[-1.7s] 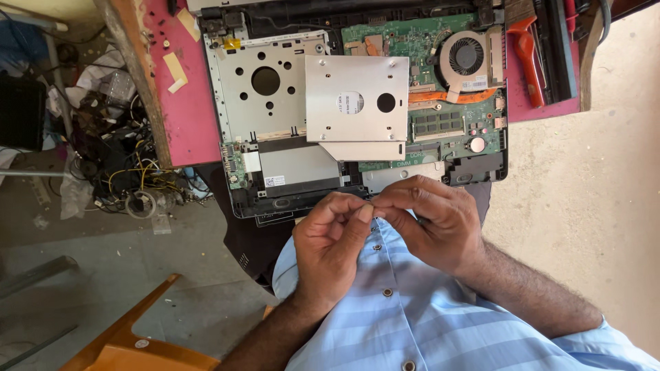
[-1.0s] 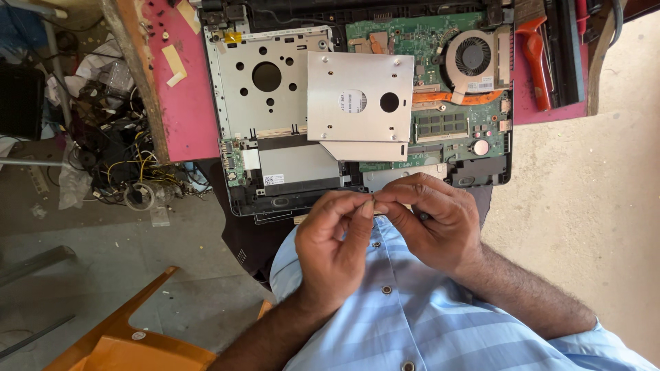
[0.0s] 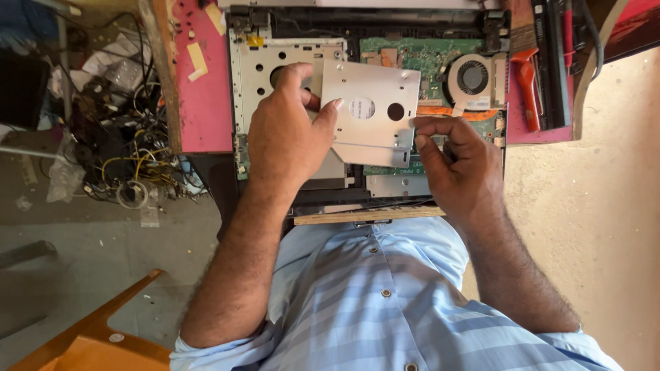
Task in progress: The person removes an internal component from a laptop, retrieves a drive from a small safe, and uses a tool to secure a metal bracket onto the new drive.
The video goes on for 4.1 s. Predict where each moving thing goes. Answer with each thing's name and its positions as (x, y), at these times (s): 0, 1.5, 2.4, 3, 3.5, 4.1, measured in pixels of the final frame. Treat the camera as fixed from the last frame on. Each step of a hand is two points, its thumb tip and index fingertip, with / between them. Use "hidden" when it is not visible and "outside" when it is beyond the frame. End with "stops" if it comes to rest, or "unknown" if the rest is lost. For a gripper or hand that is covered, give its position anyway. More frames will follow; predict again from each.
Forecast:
small black screwdriver: hidden hidden hidden (369, 58) (352, 72) (348, 73)
left hand: (336, 104)/(307, 69) (347, 116)/(327, 109) (346, 115)/(330, 99) stops
right hand: (421, 138)/(423, 132) (349, 94)/(346, 83) (357, 83)/(347, 68) (360, 69)/(376, 42) (349, 76)/(365, 56) (345, 76)/(359, 55)

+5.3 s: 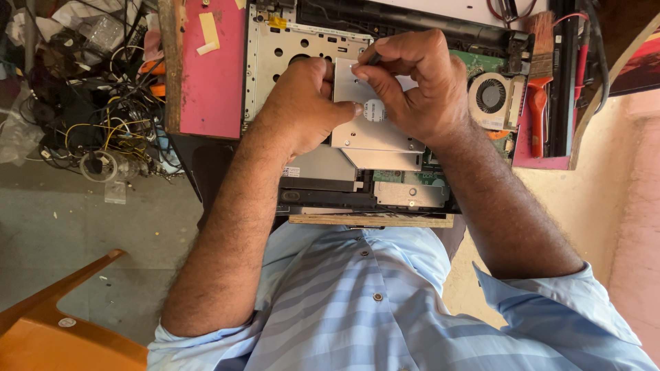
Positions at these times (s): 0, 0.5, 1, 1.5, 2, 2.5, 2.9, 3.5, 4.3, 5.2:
small black screwdriver: (371, 63) (371, 69) (369, 68) (364, 68) (359, 69) (360, 72) (361, 73) (360, 78) (362, 79) outside
tiny screw: (357, 80) (356, 79) (358, 78) (353, 79) (349, 81) (349, 84) (350, 84) (345, 88) (347, 90) (353, 76)
right hand: (362, 67)/(391, 46) (370, 63)/(397, 61) (362, 59)/(392, 68) (354, 71)/(384, 70) (354, 68)/(383, 71) (355, 71)/(382, 67) (362, 69)/(385, 69) (356, 75)/(385, 72) (365, 73)/(392, 73) outside

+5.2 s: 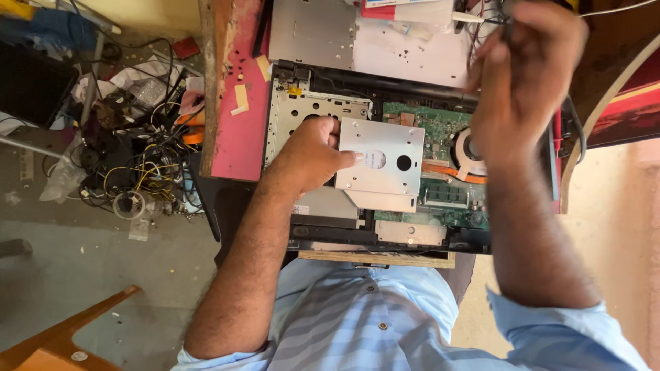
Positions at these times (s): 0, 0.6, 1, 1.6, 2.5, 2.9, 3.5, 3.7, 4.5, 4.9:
small black screwdriver: (506, 31) (440, 58) (471, 84) (466, 125) (458, 191) (436, 188) (429, 191) stops
right hand: (475, 60)/(490, 37) (427, 68)/(434, 62) (452, 89)/(454, 90) (422, 194)/(419, 190) (459, 192)/(480, 182) (435, 189)/(457, 184) (424, 194)/(442, 183) (427, 194)/(441, 184) (416, 194)/(432, 196) (416, 200)/(440, 198)

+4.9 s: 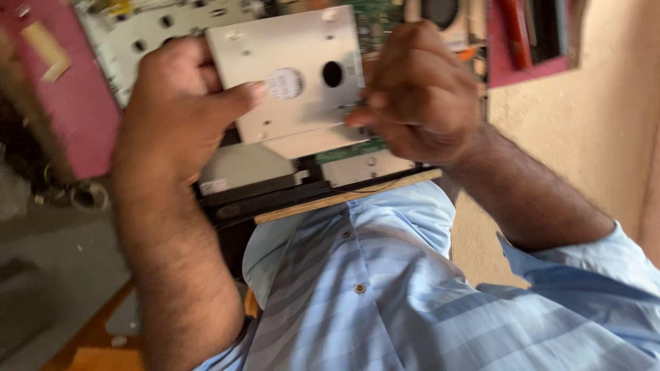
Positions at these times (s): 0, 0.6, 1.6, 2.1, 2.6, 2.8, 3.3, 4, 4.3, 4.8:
silver metal drive caddy: (294, 81) (285, 96) (303, 98) (292, 98) (288, 83) (286, 75) (295, 50) (300, 56) stops
small black screwdriver: (356, 107) (344, 117) (370, 121) (357, 120) (346, 101) (357, 95) (369, 92) (369, 109) stops
tiny screw: (246, 53) (240, 66) (260, 65) (248, 67) hidden hidden hidden outside outside (260, 3)
tiny screw: hidden (317, 124) (334, 126) (325, 126) (326, 117) (328, 117) (331, 115) (335, 113) stops
left hand: (259, 88)/(250, 53) (255, 97)/(244, 53) (267, 104)/(247, 76) (263, 100)/(246, 60) (258, 85)/(242, 51) (281, 93)/(234, 27) (321, 93)/(273, 52) (317, 96)/(278, 63) stops
right hand: (347, 122)/(377, 110) (339, 135)/(362, 115) (363, 136)/(389, 121) (351, 126)/(376, 118) (346, 96)/(363, 98) (357, 91)/(375, 94) (372, 88)/(391, 97) (373, 104)/(392, 112) (369, 100)/(397, 99) (362, 100)/(390, 108)

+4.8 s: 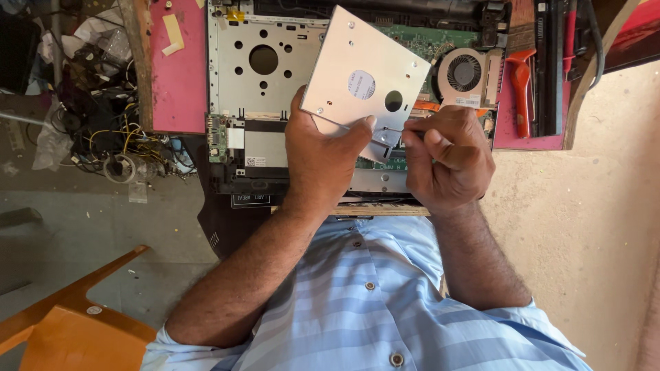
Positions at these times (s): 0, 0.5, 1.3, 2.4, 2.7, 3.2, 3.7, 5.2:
silver metal drive caddy: (364, 87) (358, 83) (356, 82) (355, 81) (355, 78) (355, 82) (339, 105) (278, 78)
small black screwdriver: (415, 133) (407, 120) (405, 126) (412, 117) (409, 119) (403, 128) (398, 132) outside
tiny screw: (351, 42) (339, 41) (339, 40) (338, 37) hidden hidden hidden hidden
left hand: (369, 118)/(347, 90) (365, 114)/(345, 85) (363, 115)/(339, 86) (361, 113)/(340, 81) (361, 111)/(340, 77) (360, 115)/(336, 81) (348, 138)/(308, 115) (279, 103)/(249, 75)
right hand: (408, 128)/(430, 136) (401, 121)/(428, 121) (401, 127)/(426, 127) (407, 114)/(429, 120) (404, 114)/(425, 125) (406, 122)/(418, 130) (432, 162)/(423, 125) outside

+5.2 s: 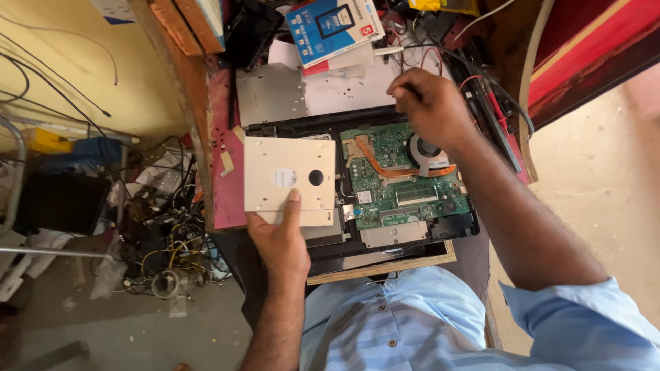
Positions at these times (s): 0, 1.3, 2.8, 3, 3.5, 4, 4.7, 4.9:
small black screwdriver: (412, 92) (360, 155) (355, 156) (356, 156) (356, 155) (355, 152) (348, 131) (353, 133)
left hand: (293, 196)/(270, 182) (302, 192)/(282, 179) stops
right hand: (398, 94)/(394, 94) (336, 160)/(333, 153) (331, 161)/(325, 153) (331, 161)/(326, 153) (332, 160)/(326, 153) (331, 158)/(327, 152) (349, 143)/(333, 123) (352, 128)/(354, 114)

